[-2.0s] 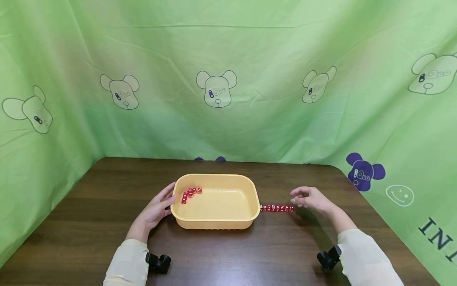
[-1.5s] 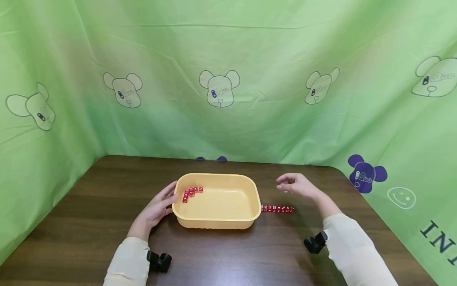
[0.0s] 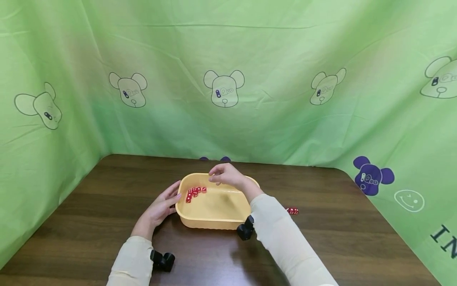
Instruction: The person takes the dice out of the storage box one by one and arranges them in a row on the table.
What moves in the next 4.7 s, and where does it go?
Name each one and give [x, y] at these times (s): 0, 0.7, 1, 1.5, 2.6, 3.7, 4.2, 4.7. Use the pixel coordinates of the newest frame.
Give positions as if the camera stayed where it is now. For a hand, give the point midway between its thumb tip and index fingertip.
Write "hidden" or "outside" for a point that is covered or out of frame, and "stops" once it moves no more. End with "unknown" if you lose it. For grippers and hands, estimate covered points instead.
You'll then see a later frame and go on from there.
red die with white pips: [204, 190] [204, 190] [204, 190] [204, 190] [204, 194] [200, 190] [212, 177] [236, 173]
right hand: [221, 178] [213, 185] [214, 187] [214, 189] [215, 197] [212, 190] [223, 179] [246, 174]

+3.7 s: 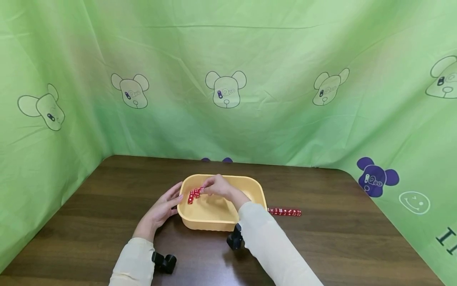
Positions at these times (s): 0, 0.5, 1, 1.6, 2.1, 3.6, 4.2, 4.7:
red die with white pips: [202, 191] [214, 178] [238, 174] [272, 178] [297, 193] [304, 213] stops
right hand: [214, 191] [225, 180] [248, 176] [282, 180] [308, 194] [315, 214] [316, 212] [315, 192]

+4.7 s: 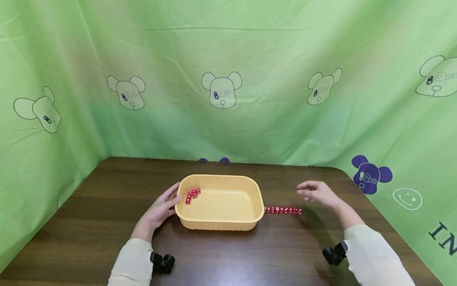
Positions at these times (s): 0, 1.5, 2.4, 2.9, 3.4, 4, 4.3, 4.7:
right hand: [310, 190] [235, 176] [203, 186] [205, 193] [206, 195] [207, 198] stops

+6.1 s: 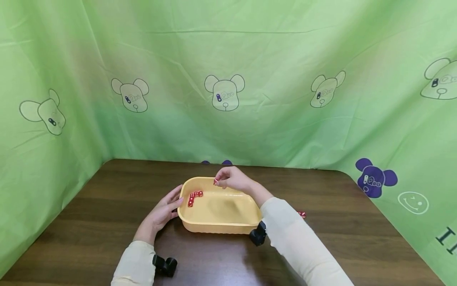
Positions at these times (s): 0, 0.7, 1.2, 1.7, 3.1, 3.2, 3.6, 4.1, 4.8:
red die with white pips: [216, 182] [251, 177] [278, 180] [298, 192] [308, 215] stops
right hand: [228, 183] [263, 179] [290, 180] [312, 194] [320, 216] [320, 216] [320, 214] [316, 191] [278, 176]

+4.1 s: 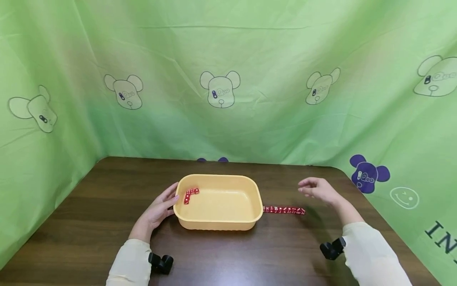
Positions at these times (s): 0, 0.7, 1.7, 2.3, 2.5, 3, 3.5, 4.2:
right hand: [311, 188] [274, 173] [223, 178] [199, 187] [197, 189] [196, 195] [197, 200] [198, 203]

